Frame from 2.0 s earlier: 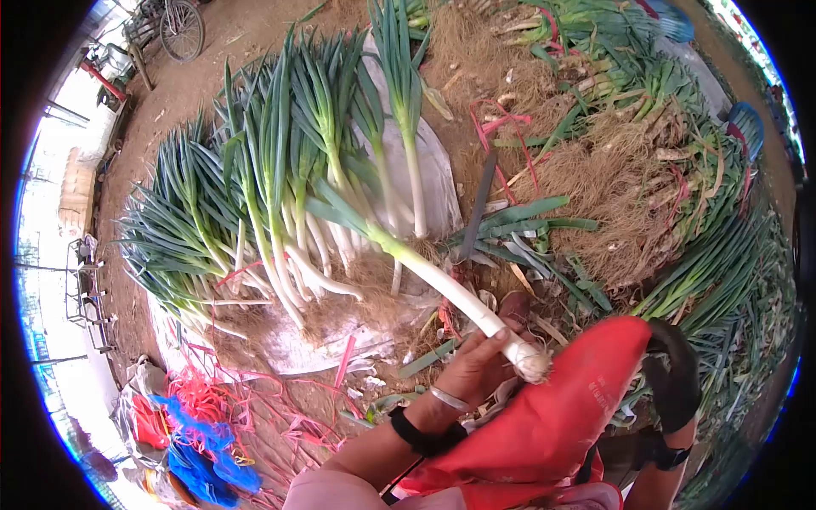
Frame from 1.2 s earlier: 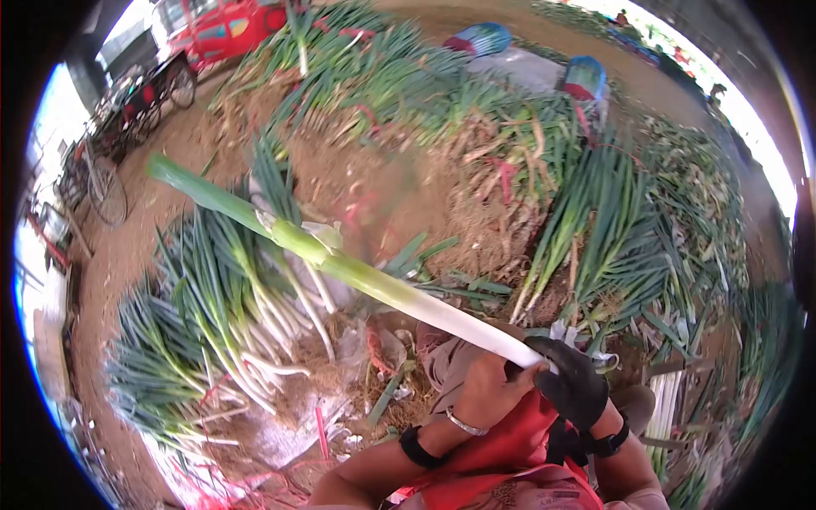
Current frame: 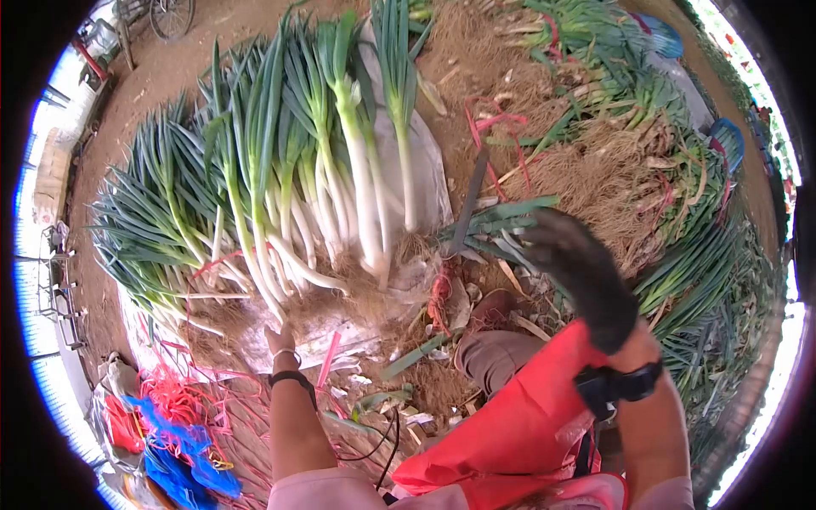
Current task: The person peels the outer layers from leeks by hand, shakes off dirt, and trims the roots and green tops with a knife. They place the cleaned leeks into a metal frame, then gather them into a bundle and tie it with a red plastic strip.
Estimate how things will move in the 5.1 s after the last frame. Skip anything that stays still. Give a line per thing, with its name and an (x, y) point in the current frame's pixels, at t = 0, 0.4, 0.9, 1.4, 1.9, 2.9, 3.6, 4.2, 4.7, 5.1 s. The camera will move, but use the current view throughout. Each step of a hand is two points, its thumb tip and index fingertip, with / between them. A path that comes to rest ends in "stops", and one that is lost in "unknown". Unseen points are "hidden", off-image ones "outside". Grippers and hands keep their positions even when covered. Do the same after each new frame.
long curved leek: (241, 223) (247, 217) (460, 391) (683, 439) (688, 458) hidden hidden hidden hidden hidden
left hand: (286, 322)/(267, 324) (295, 304)/(292, 318) (649, 475)/(661, 452) (626, 446)/(658, 428) outside/(664, 503) unknown
right hand: (548, 251)/(539, 220) (622, 265)/(613, 251) (586, 440)/(607, 407) unknown

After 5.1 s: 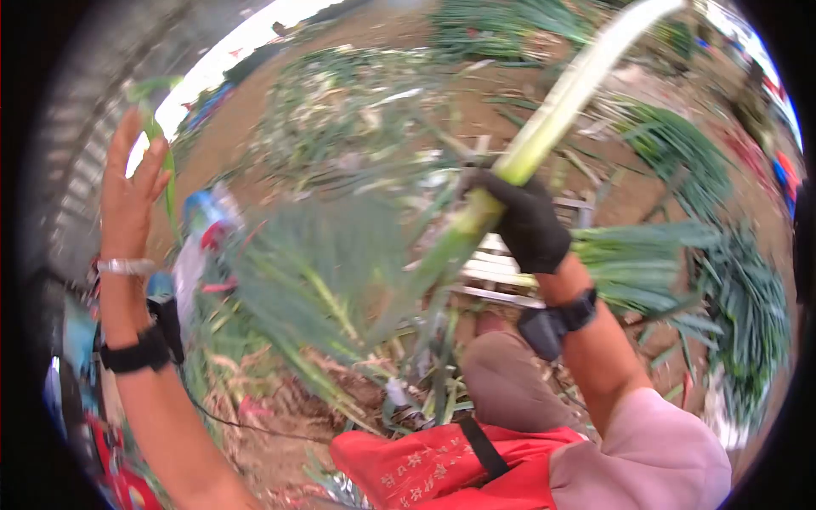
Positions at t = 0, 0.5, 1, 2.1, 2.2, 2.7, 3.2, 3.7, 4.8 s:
long curved leek: (516, 166) (625, 112) hidden (595, 190) (590, 193) (580, 190) (573, 211) (574, 221) (565, 225)
left hand: (162, 143)/(136, 120) (558, 174)/(551, 64) (478, 220)/(476, 186) (504, 242)/(502, 223) (504, 242)/(502, 225) (505, 242)/(503, 224) (505, 242)/(504, 223) (505, 242)/(505, 223) (493, 240)/(494, 218)
right hand: (491, 177)/(478, 174) (683, 87)/(679, 42) (631, 44)/(640, 24) (613, 205)/(610, 192) (607, 205)/(607, 192) (593, 198)/(591, 188) (580, 226)/(578, 210) (571, 229)/(573, 218) (559, 230)/(563, 227)

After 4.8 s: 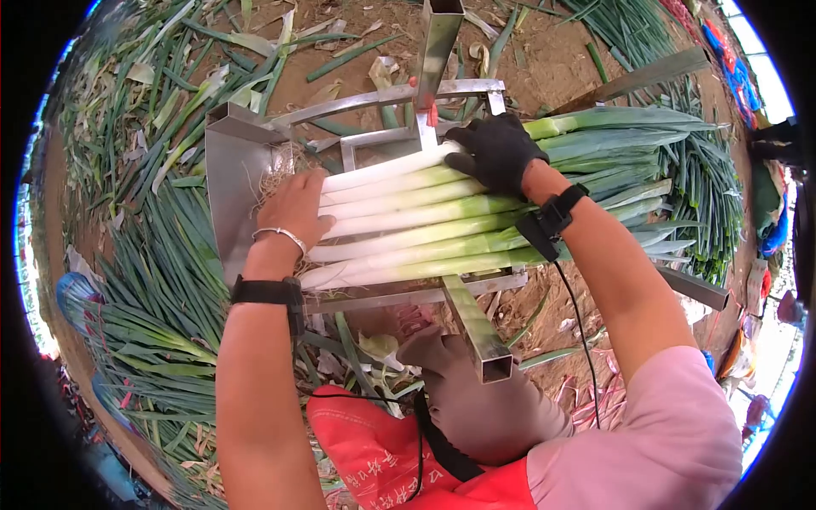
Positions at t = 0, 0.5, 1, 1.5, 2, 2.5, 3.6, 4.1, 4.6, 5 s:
long curved leek: (465, 148) (453, 146) (442, 126) (456, 134) (456, 134) (456, 134) (456, 134) (456, 134) hidden hidden
unpeeled leek with dry brown leaves: hidden hidden hidden hidden hidden hidden (231, 441) (232, 444) (223, 429) (210, 401)
thin green leeks: hidden hidden (254, 431) (254, 431) (254, 431) (236, 435) (222, 461) (225, 483) stops
left hand: (330, 219)/(317, 172) (328, 220)/(309, 170) (333, 488)/(305, 474) outside (262, 504)/(259, 494) (263, 439)/(256, 433) (246, 446)/(244, 438) (252, 452)/(249, 443) (286, 440)/(276, 432) (301, 433)/(295, 423)
right hand: (454, 158)/(458, 142) (447, 152)/(452, 125) (476, 132)/(461, 105) unknown

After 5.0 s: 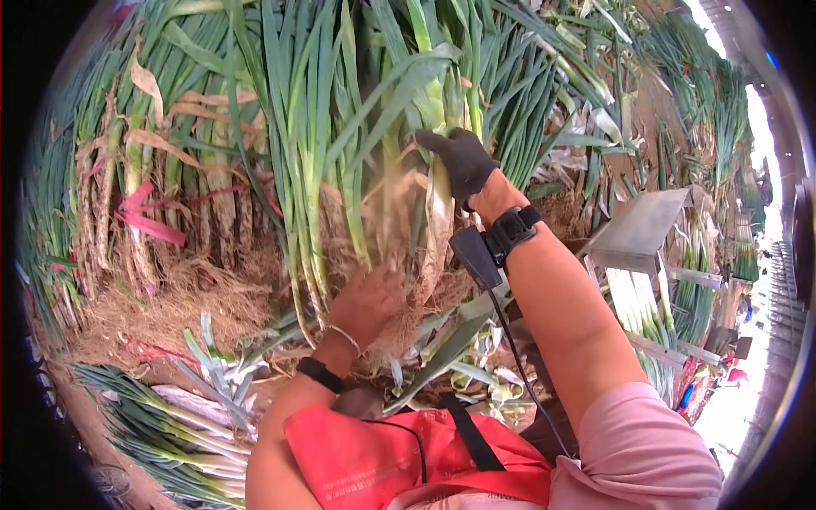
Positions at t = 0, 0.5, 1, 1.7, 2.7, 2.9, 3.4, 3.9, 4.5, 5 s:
thick leek with fanned leaves: hidden hidden hidden hidden hidden hidden hidden (365, 183) (583, 146) outside
unpeeled leek with dry brown leaves: (436, 147) (545, 48) (453, 126) (453, 126) hidden hidden hidden hidden hidden hidden
handful of unpeeled leeks: hidden hidden hidden (385, 173) (477, 161) (457, 132) (439, 152) (414, 188) (414, 188) hidden
left hand: (384, 305)/(399, 289) (360, 299)/(375, 275) (327, 260)/(306, 249) (418, 267)/(394, 235) (279, 191)/(242, 167) (367, 219)/(340, 182) (338, 199)/(320, 176) (366, 233)/(361, 213) (379, 276)/(381, 255) outside/(511, 490)
right hand: (410, 145)/(408, 119) (511, 12)/(509, 12) (389, 186)/(399, 180) (374, 189)/(411, 157) (465, 132)/(469, 128) (460, 114)/(480, 96) (433, 158)/(443, 146) (340, 182)/(342, 178) (578, 140)/(540, 97) outside/(484, 475)

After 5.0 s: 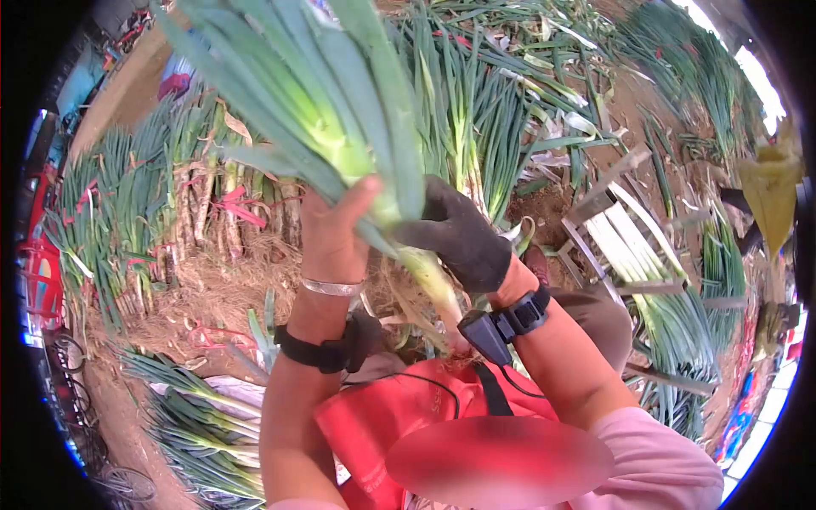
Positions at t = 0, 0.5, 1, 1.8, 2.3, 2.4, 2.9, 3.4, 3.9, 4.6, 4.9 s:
thick leek with fanned leaves: (380, 210) (328, 303) (464, 453) (459, 469) (457, 475) (446, 476) (378, 442) (296, 407) (141, 295) (124, 292) (188, 414)
long outer leek leaf: hidden hidden hidden (413, 222) (526, 201) (511, 198) (642, 261) (539, 252) (542, 294) (543, 292) hidden
left hand: (381, 184)/(369, 145) (293, 269)/(257, 215) outside/(505, 376) (462, 466)/(399, 393) (411, 507)/(417, 386) outside/(420, 404) (272, 363)/(284, 324) (151, 260)/(183, 259) (53, 248)/(72, 250) (41, 239)/(63, 247) unknown
right hand: (393, 231)/(393, 205) (478, 368)/(477, 337) (480, 470)/(457, 424) (467, 505)/(422, 438) (481, 477)/(478, 443) (476, 477)/(465, 442) (550, 464)/(555, 449) (567, 435)/(560, 426) (531, 382)/(541, 311) (555, 395)/(549, 372) (478, 454)/(441, 406)

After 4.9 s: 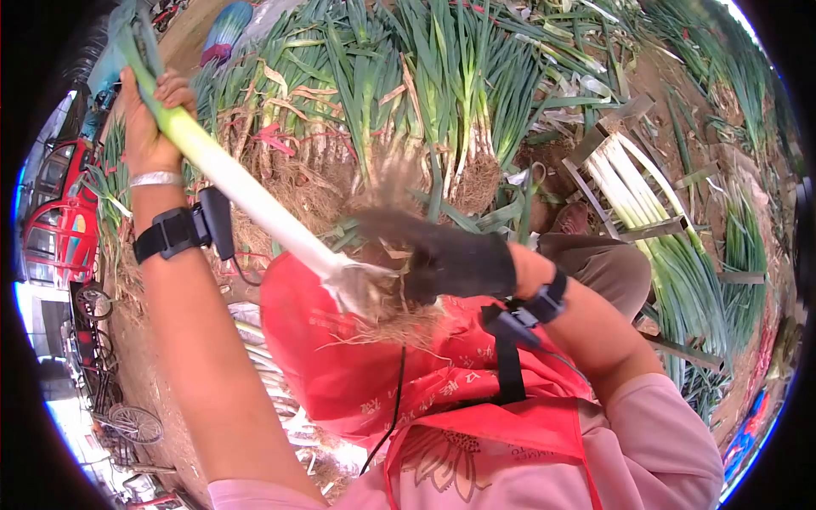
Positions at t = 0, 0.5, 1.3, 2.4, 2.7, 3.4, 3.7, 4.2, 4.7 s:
thick leek with fanned leaves: (198, 147) (157, 169) (191, 140) (166, 187) (153, 182) (338, 31) (591, 31) (635, 154) (523, 195)
left hand: (127, 71)/(156, 80) (104, 125)/(116, 133) (91, 133)/(109, 134) (90, 140)/(108, 148) (49, 170)/(85, 147) unknown
right hand: (404, 278)/(378, 221) (517, 336)/(512, 322) (419, 205)/(432, 172) (541, 297)/(543, 262) (508, 227)/(507, 204) unknown

